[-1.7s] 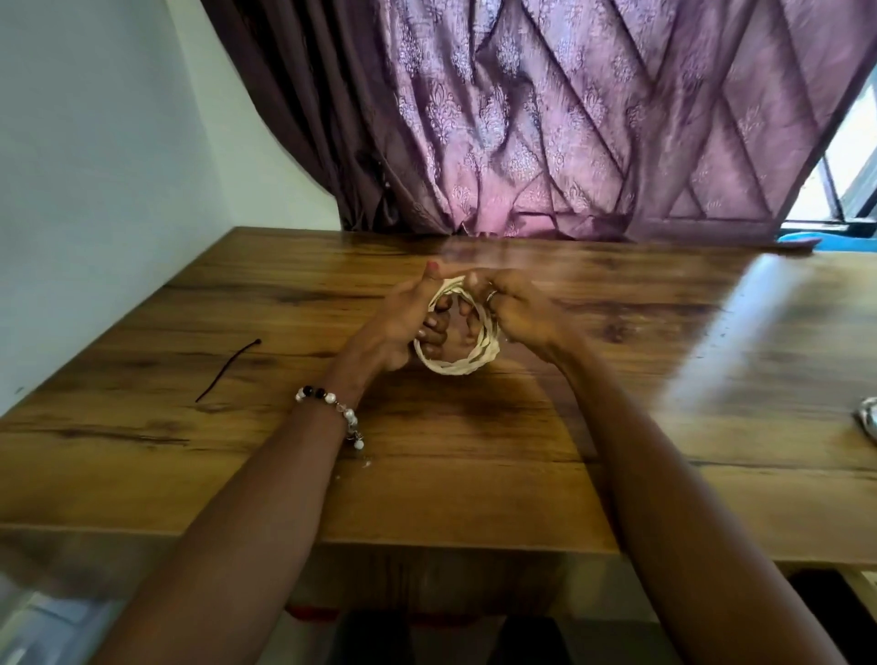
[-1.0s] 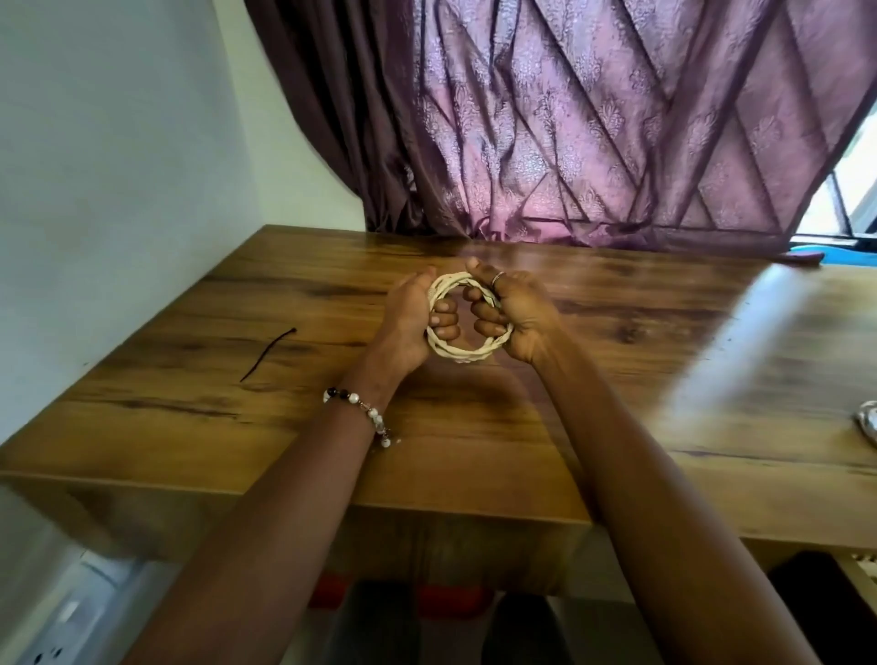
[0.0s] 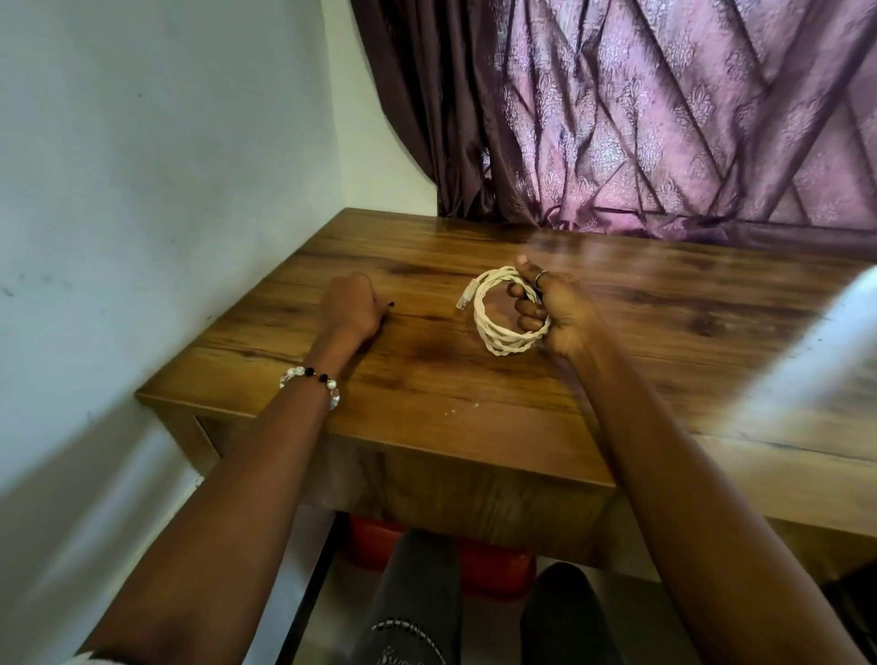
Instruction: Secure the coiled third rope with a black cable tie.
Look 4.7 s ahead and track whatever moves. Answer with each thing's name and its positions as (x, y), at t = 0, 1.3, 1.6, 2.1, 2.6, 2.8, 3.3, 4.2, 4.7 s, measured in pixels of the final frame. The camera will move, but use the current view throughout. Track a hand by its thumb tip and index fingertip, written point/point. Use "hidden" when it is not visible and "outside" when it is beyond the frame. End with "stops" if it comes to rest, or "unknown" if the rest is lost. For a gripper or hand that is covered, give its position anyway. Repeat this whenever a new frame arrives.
coiled white twisted rope: (510, 310) (575, 280) (573, 280) (570, 279) (565, 280) (564, 278) (567, 290) (559, 289) (554, 296)
black cable tie: (386, 307) (528, 262) (539, 268) (558, 253) (565, 258) (562, 258) (562, 260) (570, 244) (558, 246)
left hand: (387, 299)/(373, 314) (518, 238)/(517, 242) (524, 236)/(516, 237) (543, 238)/(529, 241) (560, 257)/(546, 252) (560, 257)/(543, 250) (562, 264)/(548, 260) (552, 251)/(548, 247) (547, 251)/(545, 244)
right hand: (515, 259)/(519, 282) (590, 229)/(576, 251) (589, 231)/(575, 247) (592, 230)/(576, 242) (585, 231)/(567, 243) (582, 230)/(566, 251) (575, 236)/(572, 270) (579, 245)/(580, 238) (563, 254)/(564, 240)

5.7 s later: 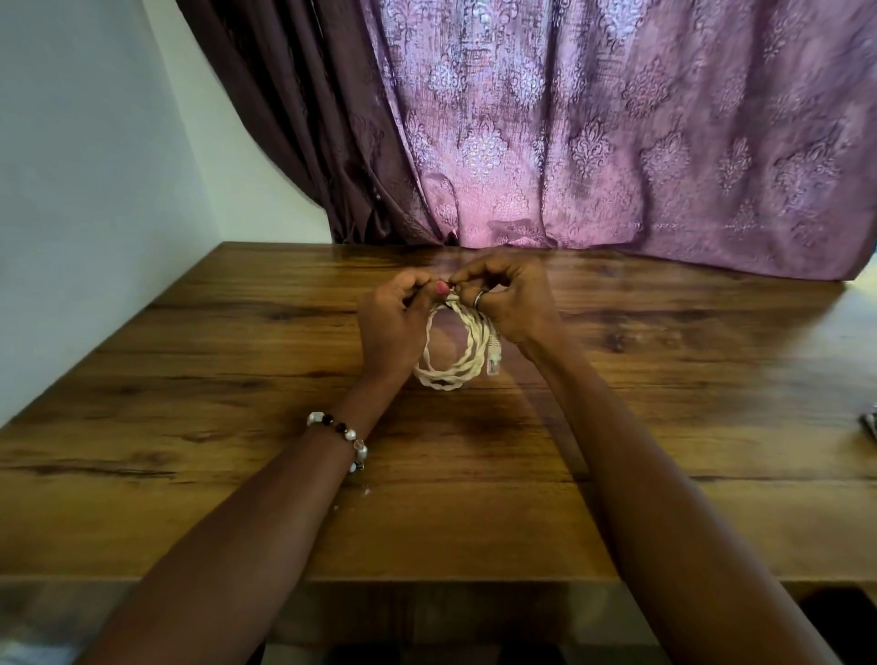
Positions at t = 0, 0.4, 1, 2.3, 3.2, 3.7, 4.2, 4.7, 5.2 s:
coiled white twisted rope: (456, 343) (456, 346) (452, 347) (450, 356) (448, 356) (438, 356) (450, 354) stops
black cable tie: (452, 287) (451, 288) (448, 291) (451, 309) (441, 310) (429, 306) (436, 306) stops
left hand: (443, 282)/(442, 281) (442, 283)/(444, 285) (435, 291)/(436, 284) (447, 302)/(442, 289) (427, 283)/(430, 287) (412, 273)/(414, 278) (414, 280)/(414, 285) stops
right hand: (459, 296)/(451, 277) (463, 298)/(453, 283) (455, 297)/(456, 291) (458, 308)/(453, 297) (448, 302)/(445, 289) (434, 304)/(425, 290) (438, 289)/(429, 294) (435, 286)/(427, 301) (443, 289)/(426, 298)

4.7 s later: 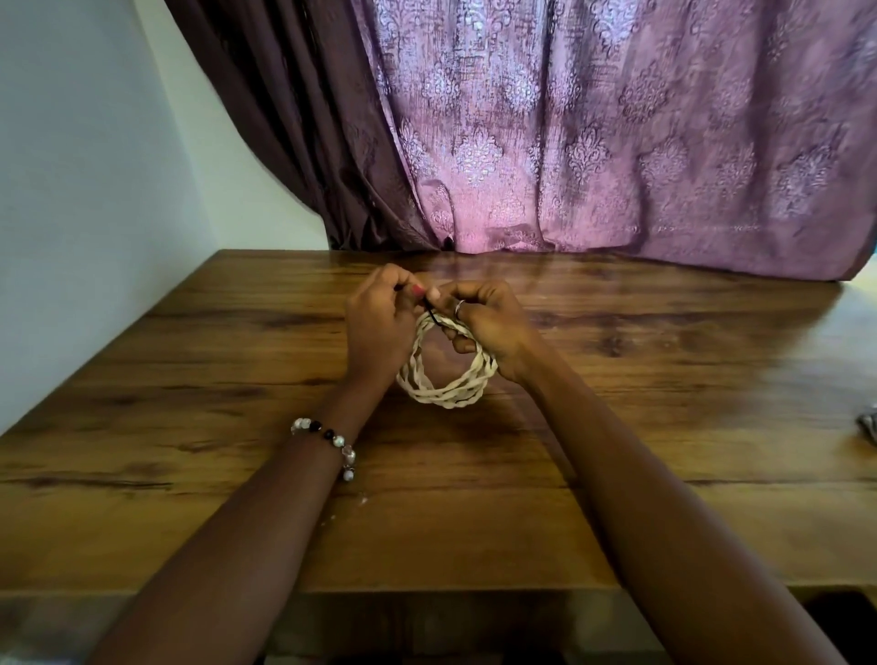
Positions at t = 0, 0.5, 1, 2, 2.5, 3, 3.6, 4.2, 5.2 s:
coiled white twisted rope: (447, 361) (450, 364) (448, 363) (428, 366) (441, 356) (461, 353) (470, 365) (461, 361) (478, 367)
black cable tie: (432, 311) (434, 316) (431, 314) (404, 295) (430, 284) (454, 271) (478, 297) (468, 288) (488, 297)
left hand: (411, 284)/(413, 290) (412, 281)/(416, 289) (404, 282)/(413, 285) (373, 283)/(385, 274) (413, 259)/(410, 258) (451, 304)/(458, 301) (475, 310)/(475, 306) (465, 302)/(464, 307) (480, 309)/(481, 311)
right hand: (431, 293)/(423, 307) (438, 296)/(422, 304) (429, 301)/(420, 295) (408, 306)/(422, 316) (440, 292)/(435, 296) (448, 282)/(453, 293) (481, 282)/(473, 279) (468, 287)/(465, 282) (487, 304)/(487, 298)

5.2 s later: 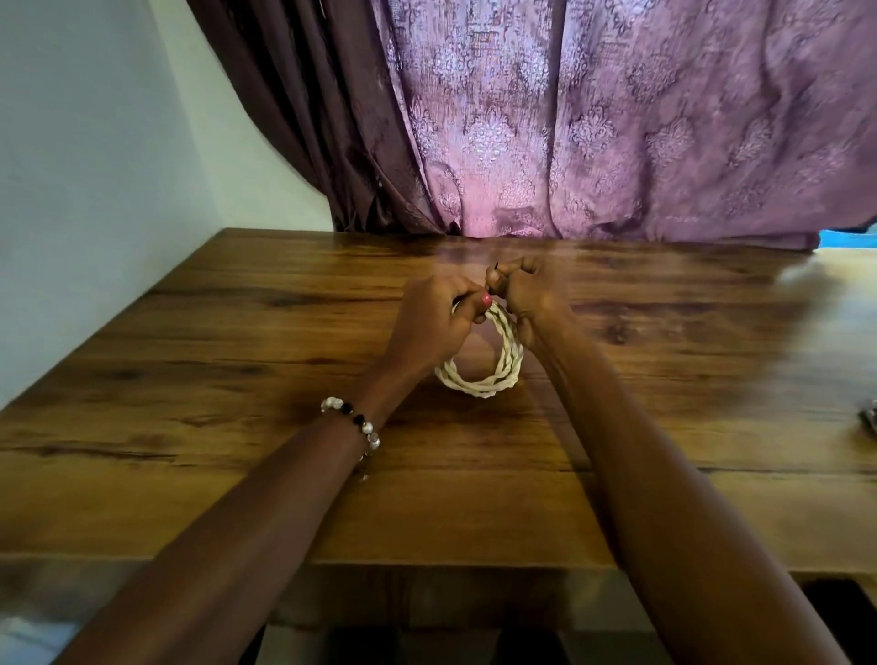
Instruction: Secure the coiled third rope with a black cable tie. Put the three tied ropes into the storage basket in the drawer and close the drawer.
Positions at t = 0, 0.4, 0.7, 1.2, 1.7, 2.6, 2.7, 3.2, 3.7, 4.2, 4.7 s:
coiled white twisted rope: (481, 351) (484, 351) (490, 342) (444, 320) (618, 396) (865, 447) (854, 445) (839, 439) outside outside outside
black cable tie: (493, 281) (495, 278) (493, 289) (439, 266) (576, 327) (776, 380) (789, 374) (804, 358) outside outside hidden
tied white twisted rope bundle: (870, 418) (870, 418) (870, 418) (870, 418) (870, 418) (870, 418) (862, 412) outside outside outside outside
left hand: (486, 292)/(486, 294) (490, 294)/(491, 288) (491, 330)/(483, 291) (440, 290)/(432, 293) (593, 364)/(580, 386) (872, 407)/(745, 420) (846, 422)/(754, 425) (815, 396)/(766, 411) outside outside outside
right hand: (492, 288)/(493, 282) (492, 299)/(491, 278) (496, 269)/(495, 267) (461, 329)/(458, 313) (679, 325)/(665, 349) outside outside outside outside outside outside

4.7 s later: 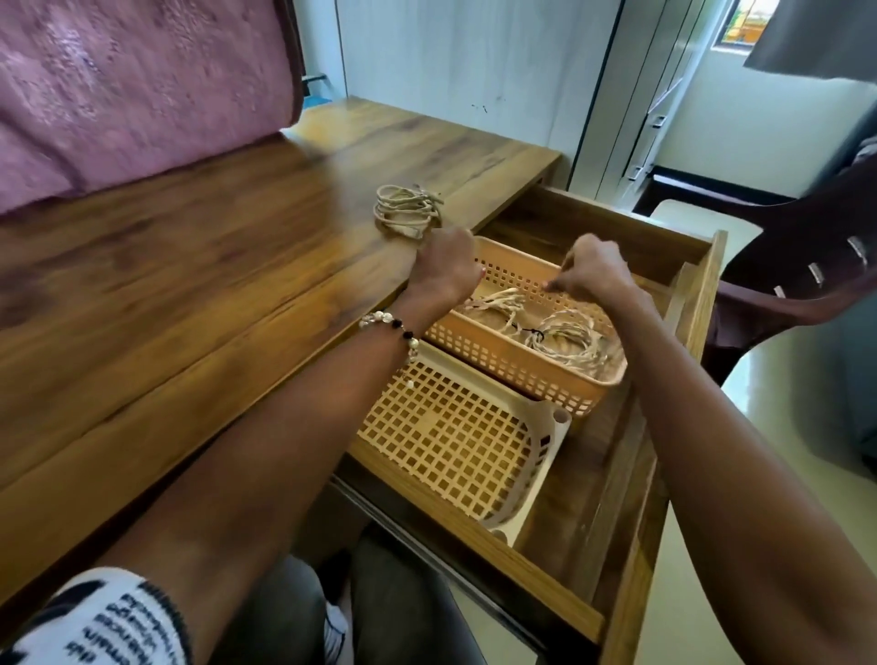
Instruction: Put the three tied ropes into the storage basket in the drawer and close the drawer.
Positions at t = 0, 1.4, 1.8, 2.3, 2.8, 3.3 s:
tied white smooth rope bundle: (407, 208) (420, 369) (416, 430) (429, 448) (429, 448) hidden
wooden drawer: (532, 388) (532, 388) (532, 388) (547, 396) (466, 339) (445, 294)
left hand: (480, 262)/(469, 264) (392, 356)/(387, 331) (384, 398)/(380, 371) (426, 386)/(428, 377) (311, 354)/(313, 333) (331, 393)/(302, 314)
right hand: (544, 284)/(557, 277) (453, 350)/(460, 356) (440, 407)/(459, 399) (626, 395)/(681, 368) (534, 341)/(559, 318) (377, 266)/(434, 275)

